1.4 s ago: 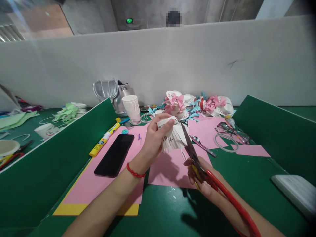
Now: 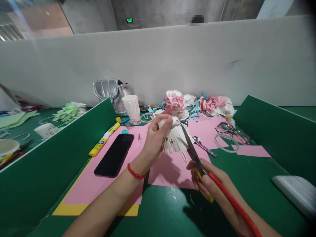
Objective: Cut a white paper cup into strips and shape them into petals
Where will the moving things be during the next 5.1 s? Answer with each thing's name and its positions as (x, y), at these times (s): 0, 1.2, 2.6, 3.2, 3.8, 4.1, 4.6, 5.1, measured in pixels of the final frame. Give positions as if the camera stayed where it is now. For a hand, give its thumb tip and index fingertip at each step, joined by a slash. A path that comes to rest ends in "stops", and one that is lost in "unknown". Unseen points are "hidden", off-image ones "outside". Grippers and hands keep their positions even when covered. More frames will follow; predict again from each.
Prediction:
left hand: (175, 117)/(171, 121) (175, 117)/(171, 122) (178, 121)/(171, 120) (178, 122)/(171, 121) (178, 122)/(171, 121) (178, 121)/(171, 121) (171, 117)/(165, 116) (175, 120)/(169, 120)
right hand: (197, 173)/(188, 174) (192, 171)/(196, 184) (200, 182)/(189, 176) (200, 174)/(192, 184) (200, 172)/(196, 188) (199, 172)/(194, 187) (203, 193)/(186, 170) (203, 185)/(186, 172)

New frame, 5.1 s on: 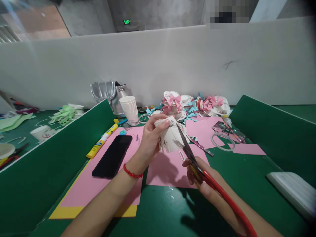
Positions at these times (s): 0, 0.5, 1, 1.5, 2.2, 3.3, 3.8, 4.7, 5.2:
right hand: (198, 183)/(183, 171) (196, 176)/(185, 177) (194, 170)/(190, 181) (191, 173)/(190, 181) (200, 183)/(185, 175) (195, 171)/(190, 182) (188, 176)/(188, 180) (193, 180)/(187, 176) (192, 174)/(190, 179)

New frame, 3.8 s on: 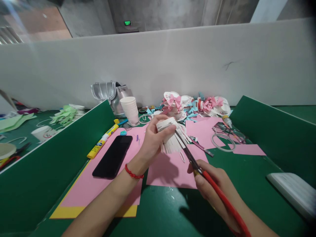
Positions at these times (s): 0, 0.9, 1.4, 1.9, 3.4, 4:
white paper cup cut into strips: (173, 136) (168, 134) (169, 134) (170, 135) (173, 139) (163, 131)
large scissors with red and yellow handles: (196, 167) (196, 168) (196, 167) (197, 168) (197, 167) (196, 175)
left hand: (176, 124)/(167, 121) (172, 121)/(164, 119) (173, 121)/(165, 120) (174, 121)/(165, 120) (177, 125)/(169, 125) (165, 116)/(158, 115)
right hand: (188, 176)/(188, 180) (193, 180)/(187, 176) (193, 174)/(190, 180) (189, 173)/(193, 184) (191, 169)/(192, 183) (188, 198)/(185, 179)

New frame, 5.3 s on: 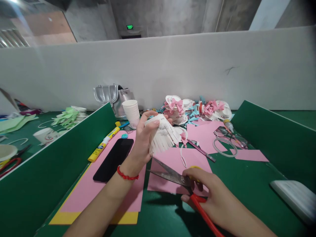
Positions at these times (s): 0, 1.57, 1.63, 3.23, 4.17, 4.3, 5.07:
white paper cup cut into strips: (162, 135) (171, 139) (173, 141) (181, 168) (181, 181) (182, 182) (180, 188)
large scissors with red and yellow handles: (187, 182) (197, 155) stops
left hand: (162, 120)/(155, 115) (165, 119)/(168, 122) (167, 120)/(170, 122) (133, 156)/(121, 140) (174, 160)/(178, 170) (175, 159)/(181, 169) (174, 164)/(178, 174)
right hand: (184, 194)/(182, 185) (194, 161)/(190, 157) (189, 166)/(182, 168) (177, 156)/(171, 153) (171, 173)/(173, 176) unknown

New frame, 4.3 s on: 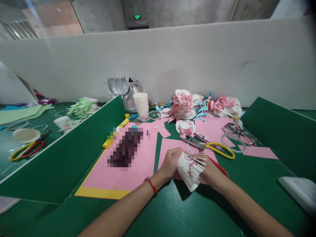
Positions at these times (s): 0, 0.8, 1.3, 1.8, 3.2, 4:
white paper cup cut into strips: (191, 169) (189, 174) (187, 165) (189, 172) (196, 179) (190, 164)
left hand: (184, 149)/(189, 158) (184, 152)/(187, 162) (179, 147)/(182, 154) (183, 152)/(186, 160) (188, 157)/(188, 169) (181, 150)/(185, 151)

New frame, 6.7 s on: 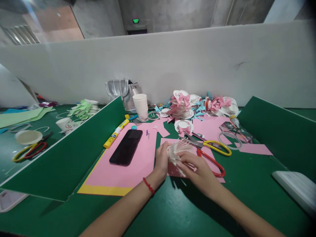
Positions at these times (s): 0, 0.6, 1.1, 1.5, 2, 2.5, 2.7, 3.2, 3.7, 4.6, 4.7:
white paper cup cut into strips: (177, 154) (179, 159) (189, 172) (174, 149) (178, 153) (169, 147) (153, 134) stops
small white paper hat with pink bow: (184, 127) (184, 127) (184, 127) (184, 127) (184, 127) (184, 127) (184, 127) (184, 127) (181, 126) (204, 107) (206, 100)
left hand: (169, 141)/(172, 149) (173, 139)/(179, 151) (184, 148)/(186, 161) unknown
right hand: (177, 164)/(178, 169) (185, 165)/(179, 169) (177, 162)/(185, 171) (177, 165)/(173, 163) (181, 159)/(171, 152) (185, 169)/(178, 163) (187, 182)/(173, 161) (189, 175)/(178, 166) (178, 123)/(179, 119) (202, 100)/(204, 97) (204, 94)/(207, 89)

